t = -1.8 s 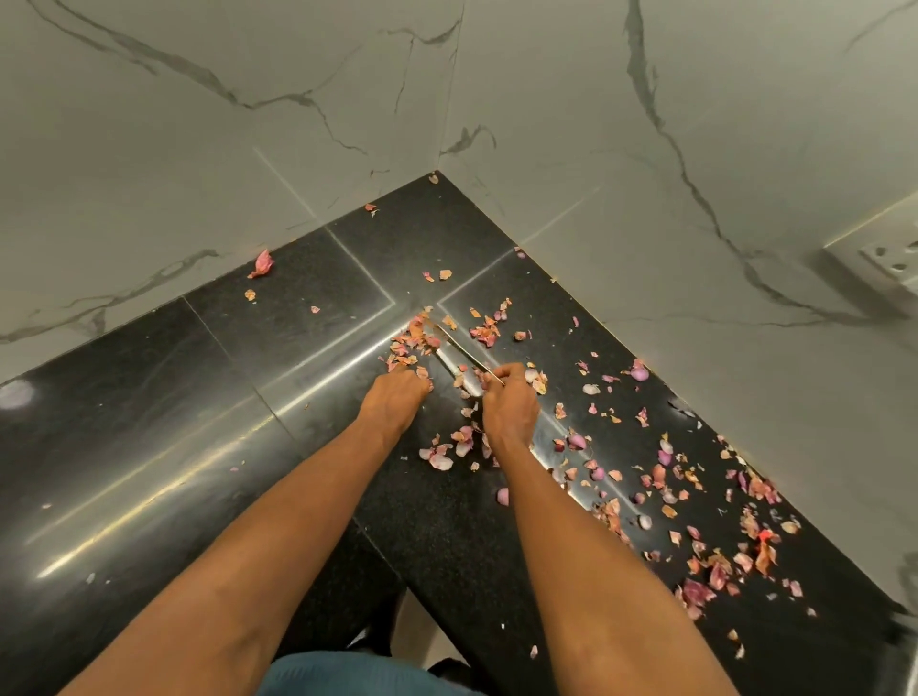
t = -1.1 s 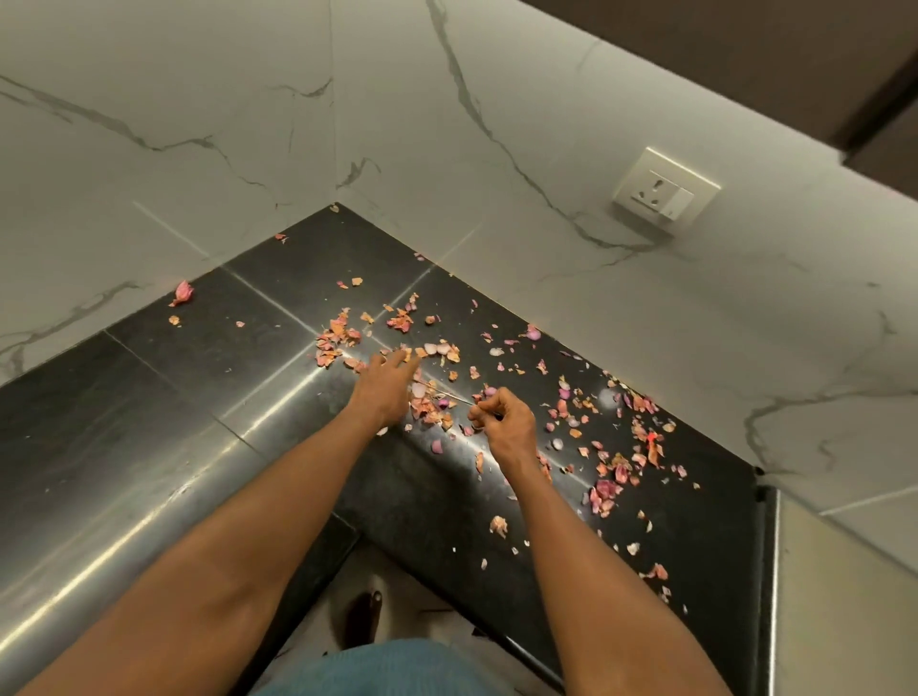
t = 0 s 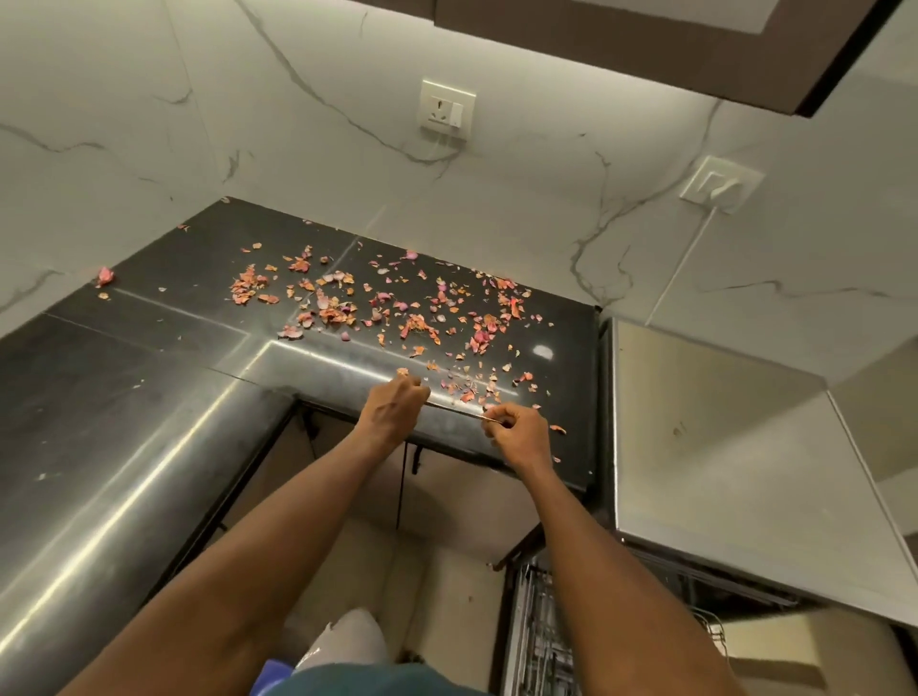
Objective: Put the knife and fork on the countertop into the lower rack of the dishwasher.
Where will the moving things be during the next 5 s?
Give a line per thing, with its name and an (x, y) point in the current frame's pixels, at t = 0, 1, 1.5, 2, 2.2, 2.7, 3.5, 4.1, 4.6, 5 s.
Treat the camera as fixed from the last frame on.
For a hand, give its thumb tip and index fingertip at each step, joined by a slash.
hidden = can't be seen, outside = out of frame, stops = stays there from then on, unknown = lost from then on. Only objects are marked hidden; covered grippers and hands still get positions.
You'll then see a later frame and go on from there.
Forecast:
metal knife and fork: (455, 410) (532, 683) outside outside outside outside outside outside outside outside
left hand: (417, 395)/(415, 400) (468, 653)/(469, 655) outside outside outside outside outside outside outside outside
right hand: (484, 429)/(481, 422) outside outside outside outside outside outside outside outside outside

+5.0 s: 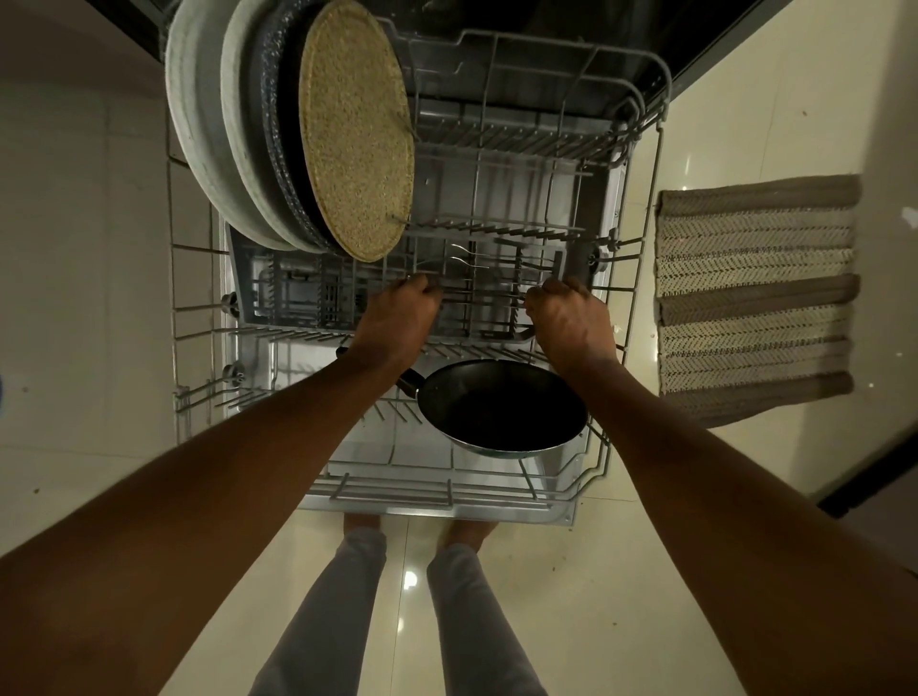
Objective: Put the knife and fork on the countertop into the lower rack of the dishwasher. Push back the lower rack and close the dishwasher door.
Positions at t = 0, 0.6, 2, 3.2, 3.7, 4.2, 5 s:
metal knife and fork: (483, 291) (469, 304) hidden hidden hidden hidden hidden
lower wire dishwasher rack: (416, 270) (416, 270) (412, 219) (406, 51) outside outside outside
left hand: (412, 318)/(429, 294) (374, 376)/(395, 363) (333, 436)/(362, 416) (337, 298)/(384, 221) (377, 171)/(394, 52) (389, 77)/outside (368, 262)/(379, 188)
right hand: (540, 326)/(533, 297) (549, 361)/(543, 346) (436, 445)/(418, 425) (424, 313)/(428, 215) (402, 202)/(442, 69) (420, 116)/outside (465, 246)/(484, 136)

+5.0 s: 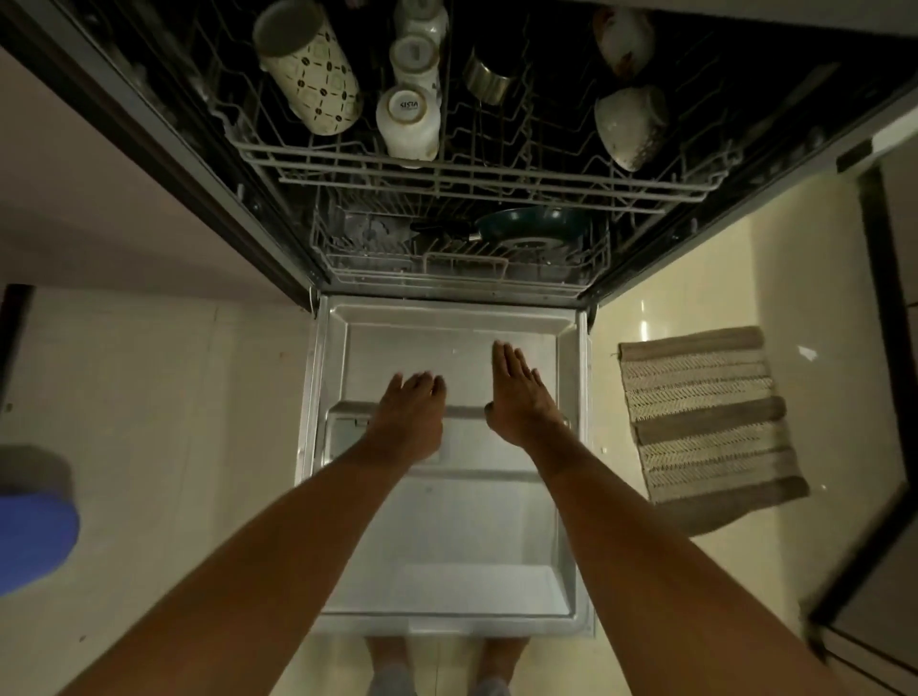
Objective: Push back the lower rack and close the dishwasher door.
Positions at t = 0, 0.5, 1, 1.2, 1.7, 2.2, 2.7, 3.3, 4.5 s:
silver dishwasher door: (450, 459) (450, 459) (450, 459) (450, 459) (440, 489) (444, 527) (452, 572) (486, 489) (495, 230)
left hand: (434, 419)/(439, 372) (432, 579)/(410, 564) (414, 680)/outside (408, 648)/(412, 679) (414, 609)/(403, 608) (406, 664)/(393, 667) outside (370, 646)/(315, 675) (350, 62)/outside
right hand: (494, 405)/(502, 341) (521, 590)/(511, 573) outside (461, 672)/(461, 688) (460, 619)/(464, 614) (473, 671)/(482, 668) outside (666, 627)/(680, 649) (755, 130)/(807, 76)

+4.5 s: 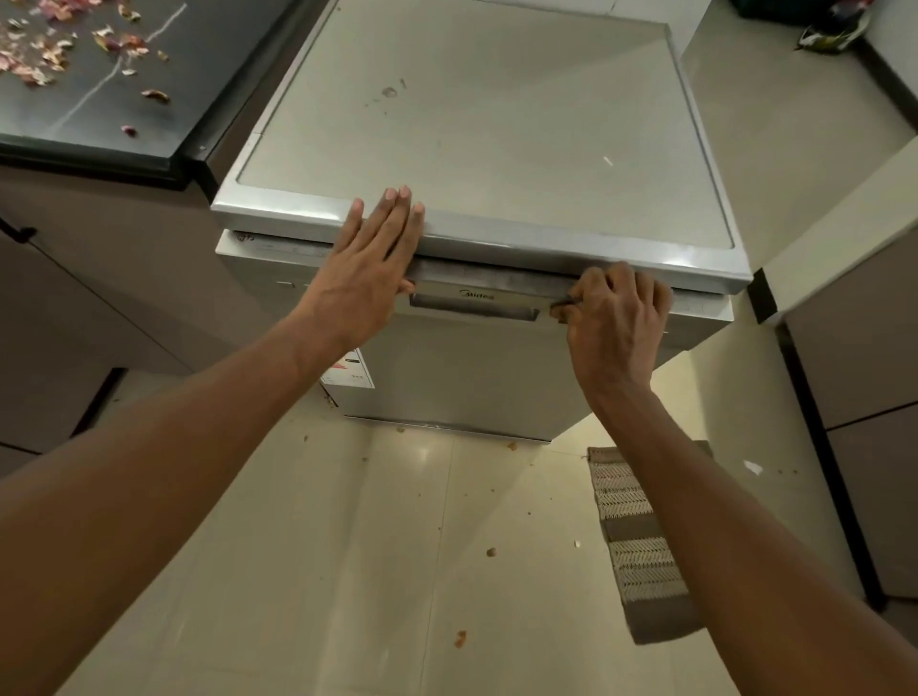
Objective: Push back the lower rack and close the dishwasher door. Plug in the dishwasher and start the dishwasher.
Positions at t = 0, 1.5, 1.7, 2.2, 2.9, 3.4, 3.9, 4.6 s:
left hand: (408, 279)/(412, 202) (392, 257)/(422, 195) (392, 254)/(422, 196) (418, 212)/(395, 187) outside outside outside outside
right hand: (573, 309)/(585, 293) (577, 281)/(589, 218) (587, 280)/(588, 221) (548, 293)/(583, 219) outside outside outside outside

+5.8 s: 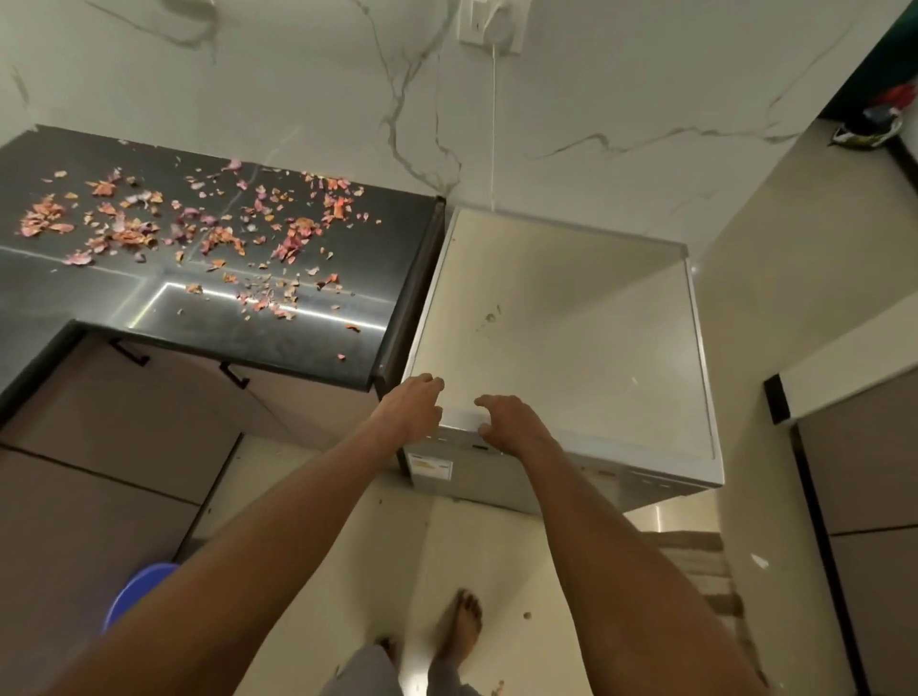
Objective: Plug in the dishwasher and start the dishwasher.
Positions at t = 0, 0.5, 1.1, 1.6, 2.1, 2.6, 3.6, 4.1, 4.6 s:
left hand: (438, 406)/(439, 387) (416, 455)/(430, 400) (422, 440)/(430, 402) (423, 439)/(428, 403) (428, 445)/(429, 402) (439, 443)/(428, 399) (439, 440)/(428, 399) (437, 441)/(428, 400) (436, 465)/(428, 406)
right hand: (485, 430)/(479, 402) (473, 477)/(478, 415) (495, 468)/(480, 418) (508, 477)/(501, 425) (506, 479)/(502, 426) (499, 478)/(502, 424) (498, 477)/(502, 424) (494, 477)/(502, 424) (499, 487)/(502, 426)

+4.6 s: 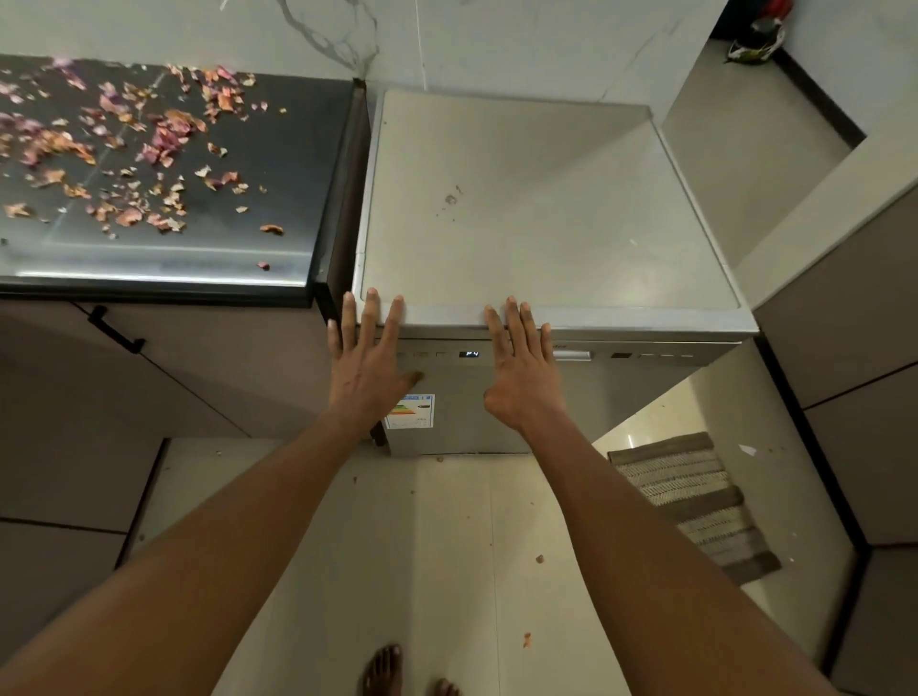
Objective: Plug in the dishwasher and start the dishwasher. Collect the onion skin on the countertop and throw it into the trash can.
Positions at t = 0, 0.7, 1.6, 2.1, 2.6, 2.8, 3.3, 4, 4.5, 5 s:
pink onion skins: (136, 144) (136, 144) (136, 144) (136, 144) (136, 144) (136, 144) (103, 185) (114, 198) (106, 190) (95, 191)
left hand: (420, 378)/(396, 300) (364, 418)/(364, 347) (113, 388)/(120, 375) (103, 269)/(114, 286) (148, 276)/(179, 246) (101, 262)/(146, 239) (2, 199)/(53, 184) (90, 229)/(136, 207) (58, 179)/(63, 157) (98, 166)/(91, 151)
right hand: (506, 387)/(497, 306) (527, 458)/(534, 388) (234, 371)/(251, 314) (220, 304)/(251, 249) (241, 241)/(293, 215) (198, 212)/(266, 201) (48, 167)/(109, 151) (215, 170)/(261, 164) (112, 154)/(174, 144) (123, 112)/(149, 101)

